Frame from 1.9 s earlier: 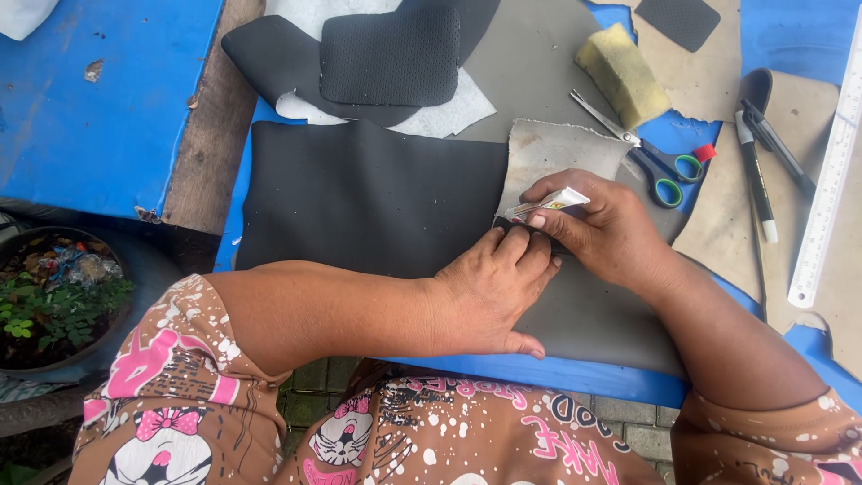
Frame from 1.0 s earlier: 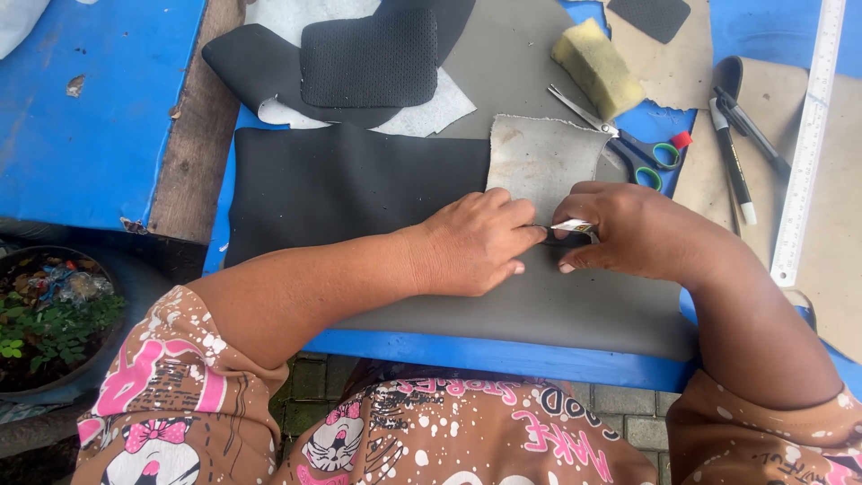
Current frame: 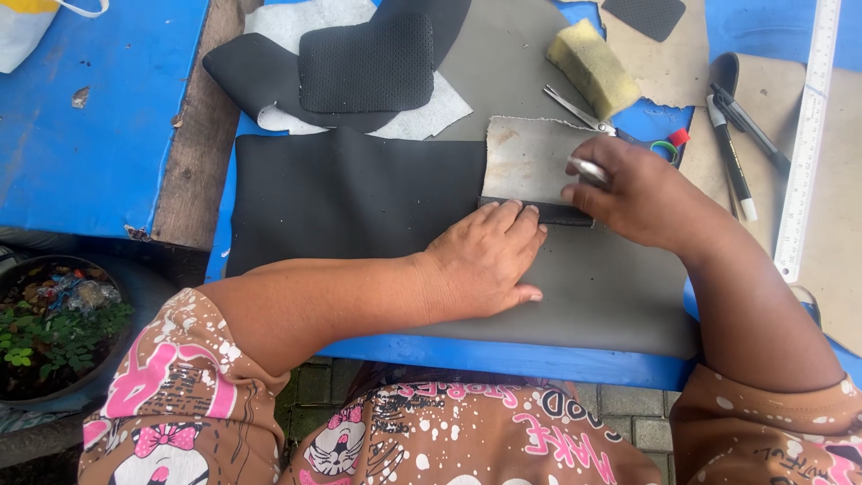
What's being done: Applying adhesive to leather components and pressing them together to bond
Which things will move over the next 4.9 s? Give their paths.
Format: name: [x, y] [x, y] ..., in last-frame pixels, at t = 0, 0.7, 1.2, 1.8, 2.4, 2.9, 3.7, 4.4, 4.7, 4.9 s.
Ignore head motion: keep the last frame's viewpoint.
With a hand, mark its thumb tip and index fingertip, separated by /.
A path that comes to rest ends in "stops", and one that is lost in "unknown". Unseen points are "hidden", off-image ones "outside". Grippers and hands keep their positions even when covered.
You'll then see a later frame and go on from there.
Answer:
small white glue tube: [587, 170] [522, 180] [608, 180] [564, 191] [572, 219] [558, 176] [618, 174] [575, 193] [575, 211] [612, 170]
small black leather piece with grey backing: [536, 171] [532, 151] [538, 173] [537, 160] [526, 190] [518, 193] [540, 194] [534, 179] [537, 196] [544, 206]
left hand: [539, 299]/[540, 225] [532, 310]/[534, 234] [531, 307]/[535, 234] [501, 181]/[496, 173] [526, 292]/[542, 225] [527, 293]/[529, 240] [526, 282]/[536, 239] [504, 186]/[496, 181] [542, 268]/[535, 230] [534, 306]/[540, 232]
right hand: [571, 192]/[574, 174] [506, 197]/[505, 174] [610, 197]/[588, 191] [563, 202]/[558, 183] [557, 237]/[550, 217] [542, 190]/[543, 165] [600, 187]/[587, 187] [568, 215]/[557, 183] [571, 232]/[560, 204] [573, 175]/[555, 164]

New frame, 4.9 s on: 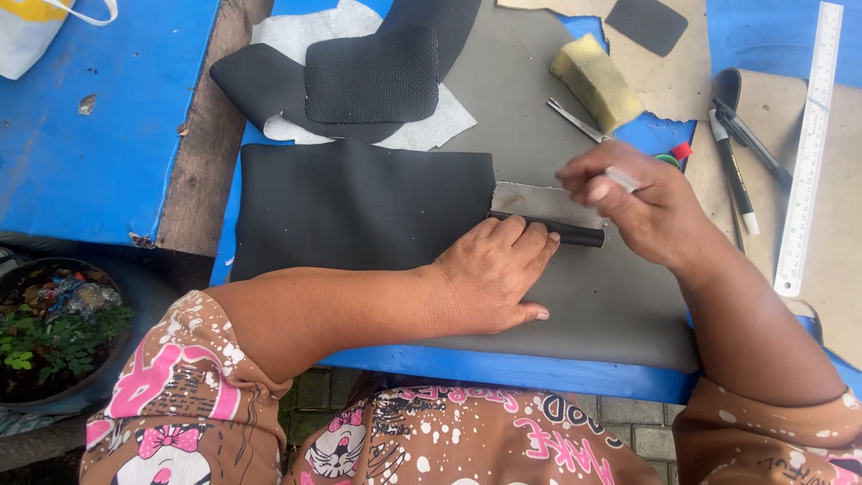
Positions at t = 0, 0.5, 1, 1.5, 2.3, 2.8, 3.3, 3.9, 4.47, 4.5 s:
small white glue tube: [618, 181] [548, 193] [632, 202] [578, 206] [652, 166] [563, 183] [580, 182] [563, 219] [597, 209] [599, 206]
small black leather piece with grey backing: [550, 216] [516, 207] [559, 216] [542, 208] [553, 209] [524, 202] [545, 208] [531, 202] [543, 209] [543, 212]
left hand: [539, 315]/[545, 242] [541, 316]/[535, 252] [532, 242]/[541, 234] [524, 210]/[530, 202] [543, 301]/[546, 218] [547, 302]/[540, 220] [532, 280]/[536, 228] [529, 274]/[531, 227] [504, 197]/[503, 207] [512, 201]/[506, 206]
right hand: [580, 185]/[561, 174] [527, 207]/[531, 184] [612, 220]/[612, 210] [565, 217]/[559, 201] [629, 152]/[616, 152] [546, 182]/[544, 187] [561, 197]/[562, 175] [572, 217]/[561, 205] [589, 219]/[571, 206] [586, 217]/[570, 204]

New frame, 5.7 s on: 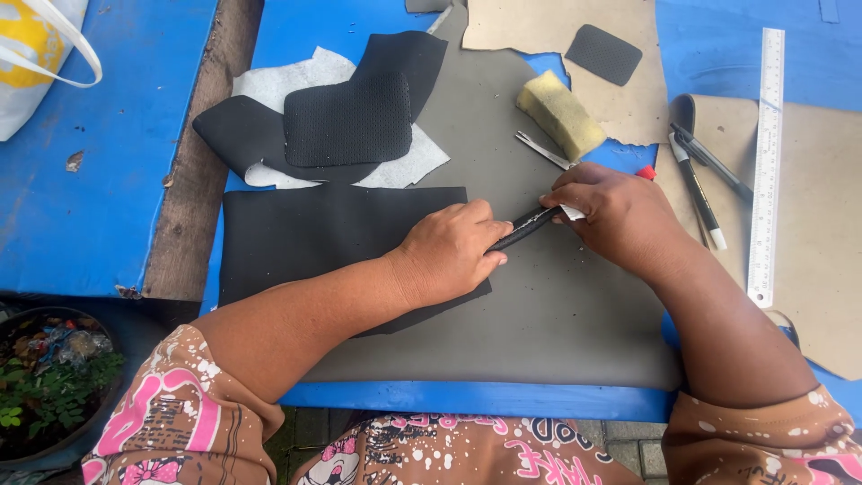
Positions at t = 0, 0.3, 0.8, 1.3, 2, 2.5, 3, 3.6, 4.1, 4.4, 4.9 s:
small white glue tube: [572, 212] [566, 208] [574, 200] [598, 218] [567, 216] [570, 209] [530, 261] [560, 239] [543, 264] [533, 283] [585, 206]
small black leather piece with grey backing: [525, 226] [521, 215] [525, 215] [528, 210] [518, 220] [518, 216] [523, 209] [499, 230] [500, 225] [505, 217] [516, 205]
left hand: [495, 255]/[498, 230] [496, 250]/[488, 237] [491, 240]/[510, 227] [484, 240]/[518, 216] [485, 235]/[512, 211] [483, 235]/[510, 213] [485, 236]/[510, 219] [470, 210]/[500, 196] [452, 182]/[486, 164] [462, 175]/[480, 128] [491, 254]/[480, 268]
right hand: [562, 218]/[556, 206] [558, 211]/[548, 198] [552, 206]/[547, 191] [575, 197]/[577, 194] [544, 227]/[546, 213] [550, 216]/[551, 205] [506, 265]/[503, 254] [540, 234]/[526, 225] [538, 268]/[538, 250] [533, 291]/[523, 275] [547, 202]/[537, 194]

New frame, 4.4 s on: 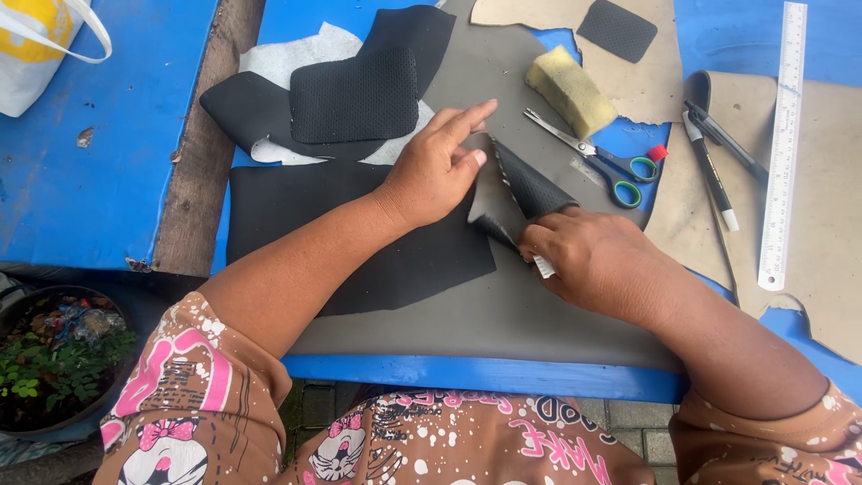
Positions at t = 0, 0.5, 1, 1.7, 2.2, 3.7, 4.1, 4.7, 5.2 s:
small white glue tube: [543, 265] [599, 185] [553, 227] [561, 219] [611, 208] [585, 191] [534, 194] [624, 186] [589, 203]
small black leather piece with grey backing: [516, 198] [528, 185] [534, 175] [534, 181] [541, 186] [536, 173] [526, 167] [541, 178] [536, 171]
left hand: [473, 154]/[494, 105] [501, 235]/[490, 249] [492, 230]/[523, 219] [476, 228]/[526, 224] [486, 231]/[517, 251] [549, 297]/[551, 221] [545, 322]/[528, 235] [539, 279]/[524, 230] [506, 218]/[507, 220]
right hand: [543, 273]/[533, 256] [560, 181]/[550, 173] [528, 250]/[534, 231] [532, 239]/[542, 231] [591, 229]/[601, 239] [569, 214]/[613, 208] [519, 202]/[519, 173] [603, 194]/[608, 195] [573, 217]/[571, 212]

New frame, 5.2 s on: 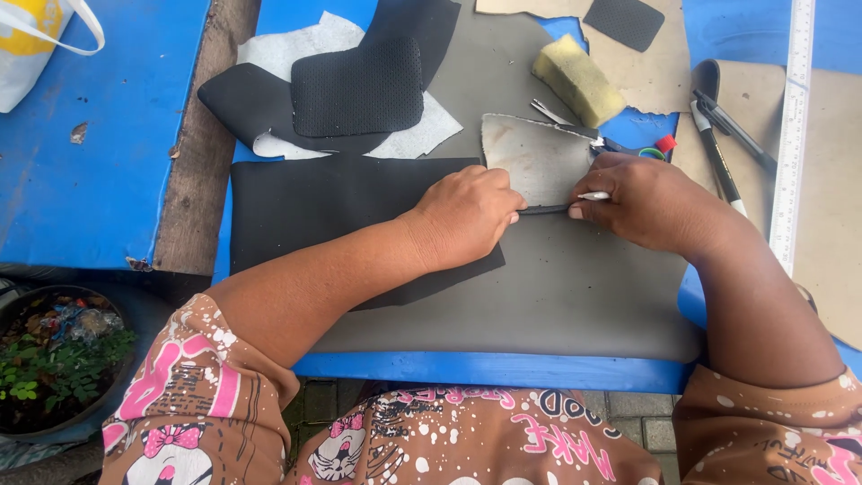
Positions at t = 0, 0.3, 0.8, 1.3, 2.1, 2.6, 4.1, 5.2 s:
small white glue tube: [593, 197] [590, 170] [582, 194] [587, 191] [561, 203] [619, 202] [574, 193] [595, 197]
small black leather piece with grey backing: [539, 166] [536, 165] [531, 160] [534, 194] [526, 190] [543, 195] [525, 200] [541, 204]
left hand: [509, 214]/[510, 215] [506, 197]/[497, 194] [531, 225]/[529, 211] [545, 305]/[548, 234] [549, 332]/[529, 242] [548, 315]/[549, 229] [543, 331]/[535, 256] [542, 303]/[540, 249]
right hand: [577, 212]/[574, 206] [566, 191]/[582, 180] [570, 207]/[556, 186] [563, 186]/[544, 177] [540, 219]/[540, 207] [601, 215]/[602, 222] [549, 197]/[529, 176] [572, 207]/[578, 210]

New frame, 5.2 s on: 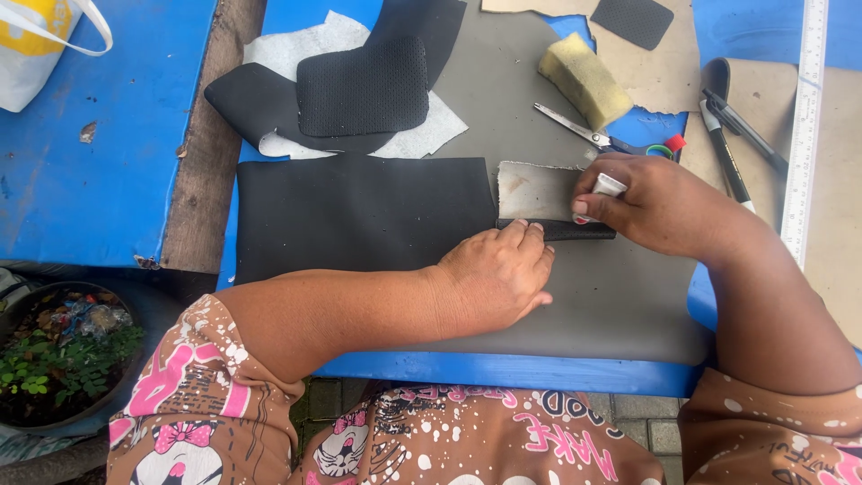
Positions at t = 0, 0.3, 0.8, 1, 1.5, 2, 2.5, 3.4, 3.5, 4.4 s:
small white glue tube: [601, 194] [589, 197] [582, 191] [583, 198] [590, 227] [595, 220] [587, 196] [623, 203] [612, 198] [581, 224]
small black leather piece with grey backing: [545, 201] [543, 194] [550, 187] [549, 187] [556, 222] [547, 215] [550, 220] [563, 220] [564, 222] [556, 230]
left hand: [546, 301]/[544, 247] [525, 238]/[531, 235] [508, 199]/[511, 208] [526, 210]/[512, 205] [508, 219]/[515, 240] [554, 295]/[554, 239] [552, 317]/[539, 244] [534, 244]/[544, 238] [517, 232]/[530, 240] [520, 215]/[515, 237]
right hand: [577, 204]/[583, 207] [577, 211]/[573, 215] [582, 199]/[575, 196] [577, 218]/[564, 189] [577, 251]/[568, 224] [587, 228]/[573, 230] [574, 173]/[554, 189] [600, 209]/[606, 214] [586, 208]/[577, 208] [575, 247]/[560, 219]

